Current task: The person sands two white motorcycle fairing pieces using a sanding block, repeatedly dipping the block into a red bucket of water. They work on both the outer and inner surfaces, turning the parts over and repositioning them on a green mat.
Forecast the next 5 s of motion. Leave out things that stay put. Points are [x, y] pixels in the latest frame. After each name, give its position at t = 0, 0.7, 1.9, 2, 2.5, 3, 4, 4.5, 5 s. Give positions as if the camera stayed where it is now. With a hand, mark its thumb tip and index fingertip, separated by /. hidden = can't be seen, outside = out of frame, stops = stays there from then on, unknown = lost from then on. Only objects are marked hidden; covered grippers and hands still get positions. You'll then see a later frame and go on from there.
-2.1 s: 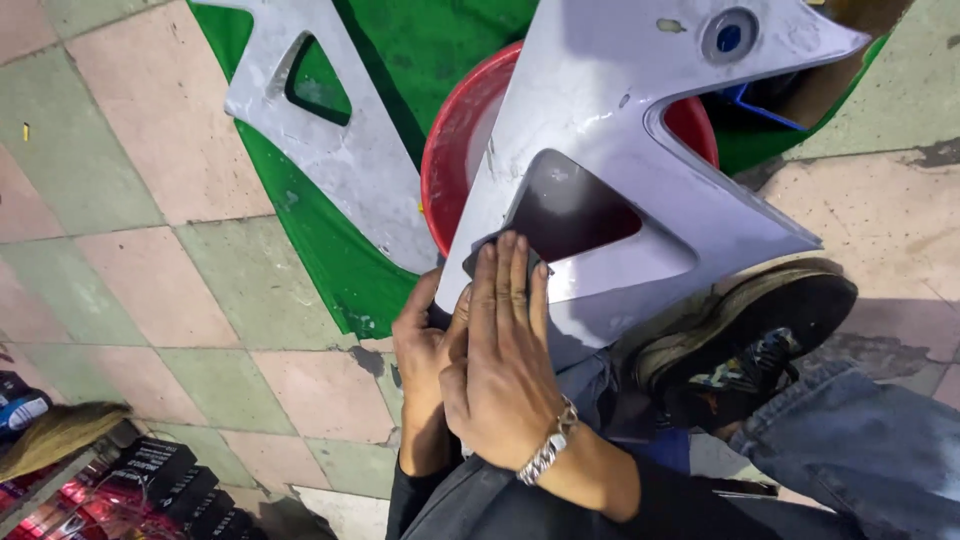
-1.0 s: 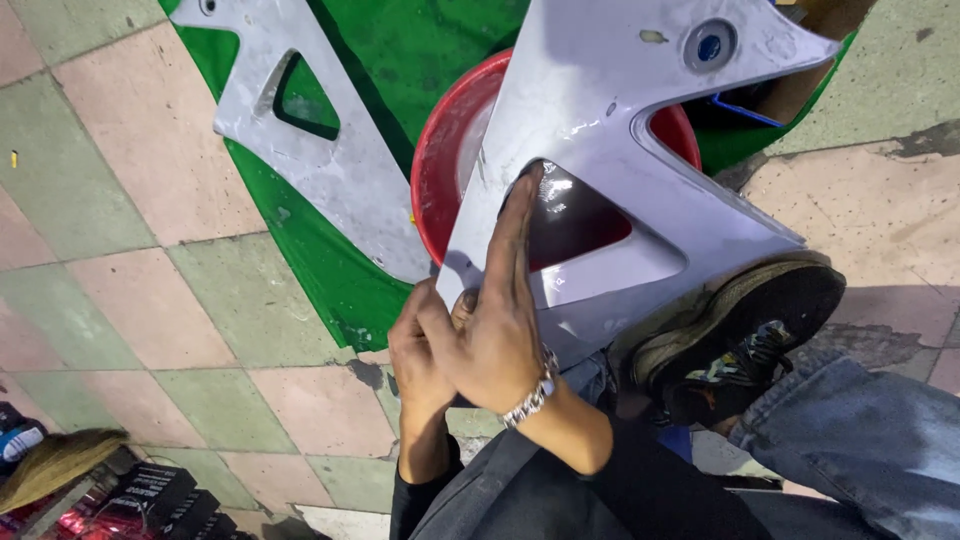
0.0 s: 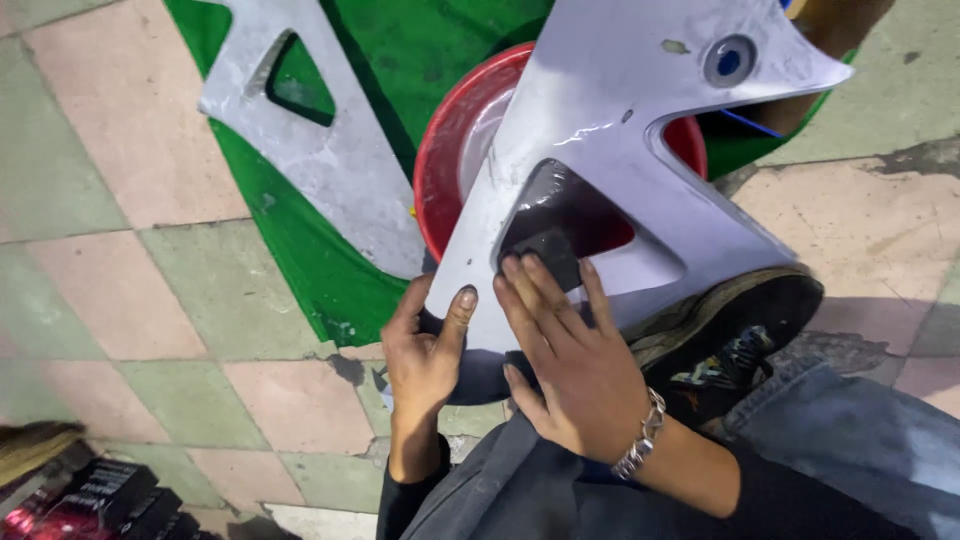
white motorcycle fairing panel: [603, 127] [491, 121] [469, 315] [477, 315] [477, 345] [436, 293] [439, 260] [452, 294] [670, 316]
dark sanding block: [546, 258] [537, 301] [539, 251] [543, 245] [524, 278] [499, 323] [461, 297] [464, 329] [517, 343]
left hand: [470, 300]/[453, 280] [408, 294]/[402, 292] [479, 346]/[444, 313] [478, 350]/[445, 316] [467, 367]/[450, 349] [525, 323]/[480, 295] [500, 343]/[484, 299] [470, 343]/[446, 311] unknown
right hand: [509, 375]/[503, 277] [514, 388]/[502, 333] [523, 281]/[514, 244] [537, 271]/[535, 240] [570, 275]/[585, 254] [529, 317]/[519, 261] [488, 295]/[472, 278] [493, 379]/[491, 351] [846, 189]/[825, 237]

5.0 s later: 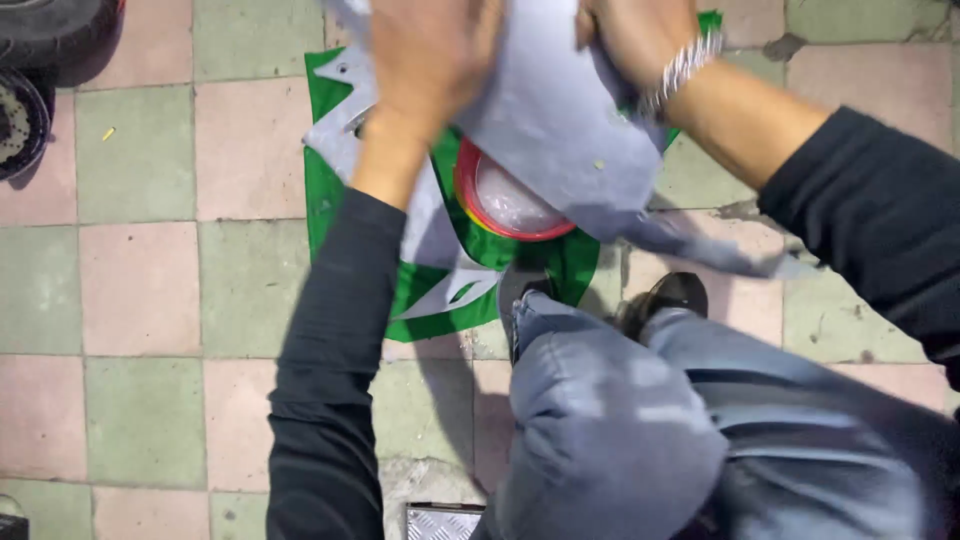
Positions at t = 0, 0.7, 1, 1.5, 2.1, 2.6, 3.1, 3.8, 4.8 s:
white motorcycle fairing panel: [547, 112] [566, 216] [547, 250] [506, 210] [526, 228] [516, 219] [523, 217] [539, 228] [595, 226]
dark sanding block: [480, 193] [534, 175] [512, 195] [450, 186] [491, 213] [467, 206] [487, 209] [502, 184] [512, 145]
right hand: [582, 32]/[583, 53] [590, 167]/[574, 168] [535, 219]/[542, 181] [515, 220]/[515, 186] [532, 236]/[526, 197] [521, 230]/[522, 189] [523, 216]/[525, 189] [507, 207]/[521, 191] [531, 159]/[527, 166]

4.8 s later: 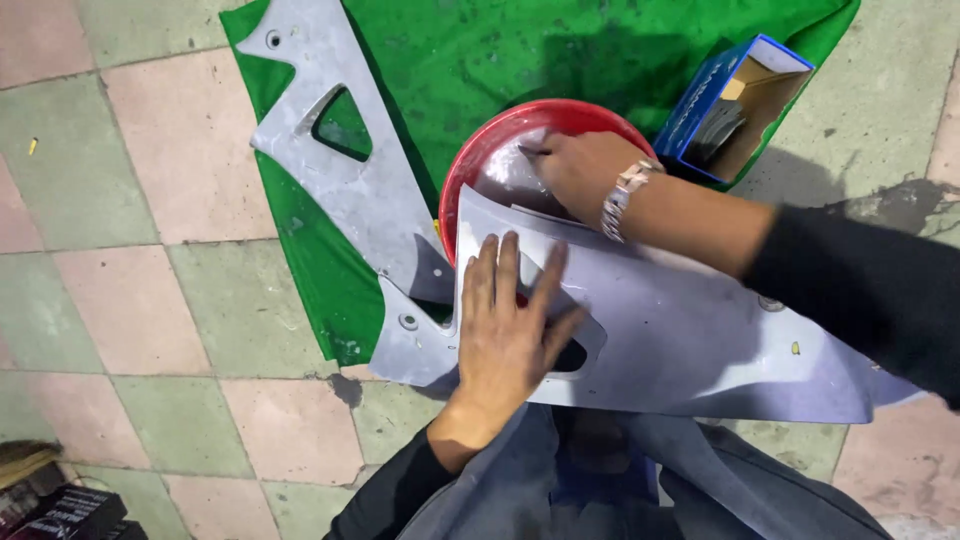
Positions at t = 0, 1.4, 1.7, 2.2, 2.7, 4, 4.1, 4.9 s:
white motorcycle fairing panel: [645, 330] [623, 339] [616, 348] [617, 341] [625, 353] [622, 352] [634, 355] [642, 340]
dark sanding block: [533, 152] [606, 255] [541, 223] [548, 230] [525, 240] [598, 275] [621, 282] [624, 272]
left hand: [580, 305]/[548, 240] [576, 324]/[547, 257] [572, 322]/[544, 257] [575, 329]/[543, 259] [571, 323]/[536, 265] [518, 326]/[530, 265] [519, 325]/[531, 269] [537, 309]/[550, 293]
right hand: [559, 173]/[552, 179] [617, 324]/[600, 240] [563, 319]/[542, 213] [569, 335]/[544, 212] [554, 303]/[518, 227] [618, 353]/[589, 268] [634, 339]/[613, 276] [628, 274]/[614, 256]

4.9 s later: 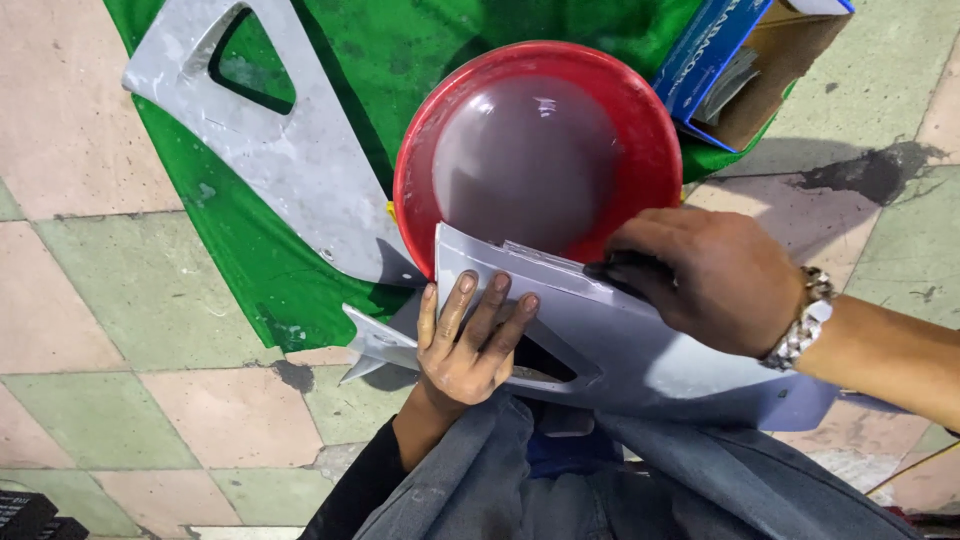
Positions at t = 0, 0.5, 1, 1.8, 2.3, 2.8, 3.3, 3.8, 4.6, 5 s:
white motorcycle fairing panel: [638, 345] [617, 343] [619, 352] [620, 358] [618, 359] [617, 357] [620, 358] [635, 347] stops
dark sanding block: [622, 276] [552, 252] [529, 246] [494, 237] [494, 241] [534, 248] [496, 240] [605, 250] [578, 246] [547, 221]
left hand: [517, 307]/[533, 294] [518, 313]/[531, 294] [517, 314]/[531, 294] [509, 318]/[529, 294] [498, 319]/[531, 297] [498, 316]/[534, 296] [501, 315]/[535, 295] [515, 314]/[534, 298] stops
right hand: [626, 278]/[611, 257] [546, 249]/[546, 235] [528, 244]/[526, 230] [503, 240]/[512, 232] [500, 241]/[503, 239] [530, 250]/[533, 245] [508, 239]/[510, 237] [590, 268]/[584, 252] [573, 263]/[553, 240] [536, 247]/[530, 218]

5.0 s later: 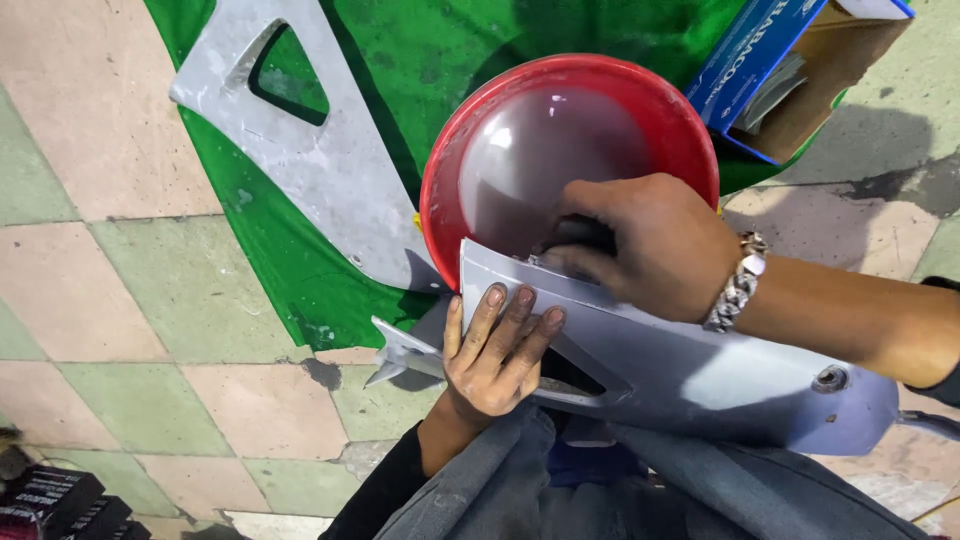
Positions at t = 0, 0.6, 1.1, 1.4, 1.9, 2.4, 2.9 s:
dark sanding block: [578, 237] [565, 256] [531, 257] [566, 270] [535, 231] [526, 235] [536, 214]
right hand: [565, 262]/[561, 233] [561, 262]/[551, 247] [542, 263]/[534, 250] [564, 268]/[553, 257] [521, 255]/[527, 238] [522, 258]/[511, 227] [535, 242]/[533, 215]

